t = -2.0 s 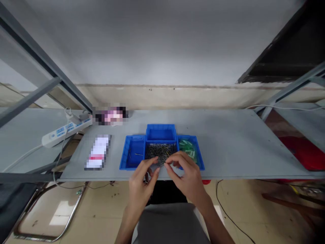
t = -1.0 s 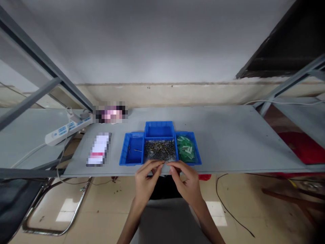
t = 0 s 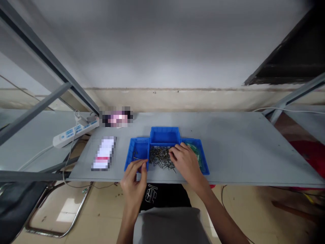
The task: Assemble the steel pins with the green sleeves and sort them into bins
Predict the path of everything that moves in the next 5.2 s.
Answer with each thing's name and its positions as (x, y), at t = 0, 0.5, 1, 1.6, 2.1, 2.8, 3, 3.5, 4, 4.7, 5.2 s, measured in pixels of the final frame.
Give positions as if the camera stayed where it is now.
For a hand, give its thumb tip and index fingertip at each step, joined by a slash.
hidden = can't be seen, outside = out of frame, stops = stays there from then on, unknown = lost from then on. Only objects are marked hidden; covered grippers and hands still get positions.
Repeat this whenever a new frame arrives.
steel pin: hidden (170, 173) (171, 169) (154, 160) hidden hidden hidden hidden hidden hidden hidden
steel pin: hidden hidden hidden hidden hidden (165, 158) (171, 165) (171, 170) (171, 170) hidden hidden
left hand: (145, 165)/(149, 162) (168, 176)/(172, 176) (169, 170)/(170, 173) (149, 164)/(151, 161) (149, 161)/(153, 159) (163, 163)/(165, 158) (169, 168)/(173, 168) (168, 173)/(170, 174) (168, 171)/(170, 173) (139, 160)/(140, 155) (153, 165)/(157, 161)
right hand: (172, 152)/(170, 157) (173, 173)/(170, 174) (176, 173)/(171, 169) (179, 160)/(173, 159) (170, 153)/(168, 154) (169, 157)/(168, 159) (173, 167)/(173, 167) (176, 171)/(173, 172) (175, 173)/(171, 169) (171, 154)/(168, 154) (167, 151)/(166, 154)

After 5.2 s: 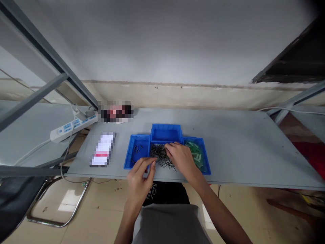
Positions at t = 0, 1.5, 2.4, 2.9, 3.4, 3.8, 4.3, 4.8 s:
steel pin: hidden (173, 177) (171, 168) (169, 164) (137, 153) hidden hidden hidden
left hand: (153, 163)/(157, 160) (168, 180)/(172, 179) (166, 170)/(166, 169) (161, 168)/(165, 167) (136, 160)/(137, 157) (148, 166)/(151, 164) (168, 176)/(173, 175) (167, 176)/(170, 175)
right hand: (168, 149)/(167, 152) (177, 177)/(175, 177) (179, 173)/(173, 167) (179, 166)/(174, 161) (165, 153)/(162, 155) (166, 153)/(164, 157) (176, 174)/(172, 175) (173, 177)/(169, 173)

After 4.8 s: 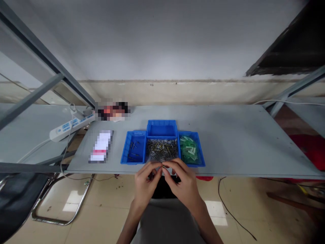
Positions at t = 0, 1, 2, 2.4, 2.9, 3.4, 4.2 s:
steel pin: hidden hidden hidden (159, 155) (169, 169) (166, 179) (162, 161)
left hand: (161, 168)/(164, 168) (129, 155)/(132, 152) (138, 159)/(142, 157) (152, 162)/(155, 156) (166, 172)/(171, 171) (165, 181)/(169, 180) (160, 163)/(163, 162)
right hand: (167, 169)/(163, 165) (154, 150)/(152, 148) (155, 146)/(151, 147) (163, 156)/(159, 156) (173, 170)/(170, 171) (171, 181)/(166, 179) (167, 165)/(161, 160)

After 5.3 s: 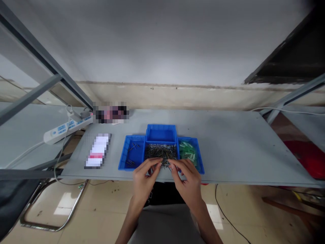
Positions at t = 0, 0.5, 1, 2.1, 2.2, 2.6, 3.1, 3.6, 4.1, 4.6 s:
steel pin: hidden hidden hidden (164, 172) (163, 171) (164, 170) (167, 166) (159, 166) (161, 162) hidden
left hand: (160, 164)/(163, 162) (130, 158)/(128, 151) (134, 162)/(138, 160) (163, 173)/(162, 174) (162, 173)/(161, 174) (162, 171)/(162, 171) (165, 166)/(165, 166) (152, 166)/(153, 166) (154, 165)/(156, 165) (123, 159)/(126, 154)
right hand: (174, 165)/(168, 162) (162, 152)/(158, 153) (162, 152)/(160, 157) (168, 174)/(162, 169) (166, 175)/(161, 170) (166, 174)/(162, 169) (170, 170)/(165, 164) (169, 168)/(164, 164) (173, 161)/(168, 158) (166, 152)/(164, 154)

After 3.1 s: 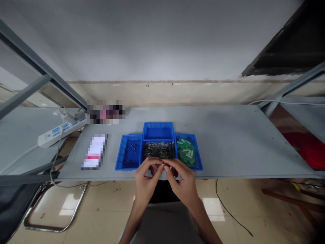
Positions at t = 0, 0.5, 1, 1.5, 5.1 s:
steel pin: (164, 164) (155, 165) (158, 161) hidden hidden
left hand: (162, 165)/(162, 164) (149, 165)/(150, 165) (150, 164)/(152, 164) (118, 160)/(121, 155) (162, 166)/(163, 168)
right hand: (167, 168)/(161, 163) (166, 166)/(160, 163) (170, 159)/(165, 157) (163, 150)/(161, 152) (190, 183)/(187, 172)

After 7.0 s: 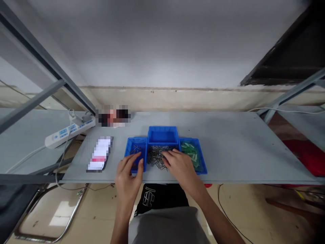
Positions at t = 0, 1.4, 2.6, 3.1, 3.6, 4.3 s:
left hand: (142, 161)/(142, 154) (148, 163)/(152, 161) (164, 169)/(164, 169) (163, 170)/(165, 170) (135, 161)/(133, 154) (154, 167)/(156, 160)
right hand: (165, 157)/(162, 157) (165, 156)/(165, 160) (172, 170)/(167, 168) (178, 167)/(172, 164) (163, 152)/(161, 154) (164, 157)/(163, 160)

